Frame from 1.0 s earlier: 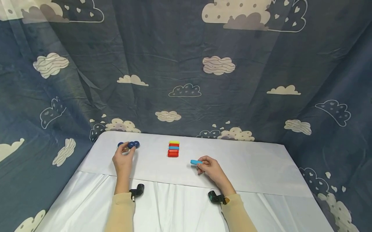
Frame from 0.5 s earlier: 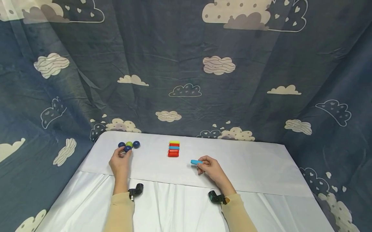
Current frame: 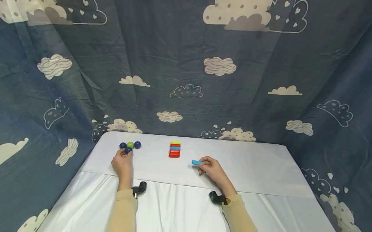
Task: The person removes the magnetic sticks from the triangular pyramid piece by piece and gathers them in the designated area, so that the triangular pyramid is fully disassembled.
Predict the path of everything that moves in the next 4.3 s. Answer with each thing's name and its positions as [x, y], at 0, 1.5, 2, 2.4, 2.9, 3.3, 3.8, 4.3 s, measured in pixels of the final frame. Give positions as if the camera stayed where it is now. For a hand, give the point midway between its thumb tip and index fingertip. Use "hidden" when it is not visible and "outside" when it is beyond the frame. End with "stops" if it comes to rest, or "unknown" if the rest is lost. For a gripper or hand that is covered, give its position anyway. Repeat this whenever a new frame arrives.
light blue magnetic stick: [198, 162] [197, 163] [192, 163] [186, 162] [178, 158] [176, 157] stops
left hand: [134, 150] [171, 149] [186, 159] [187, 160] [181, 157] [178, 156] stops
right hand: [204, 163] [203, 163] [199, 162] [193, 162] [187, 157] stops

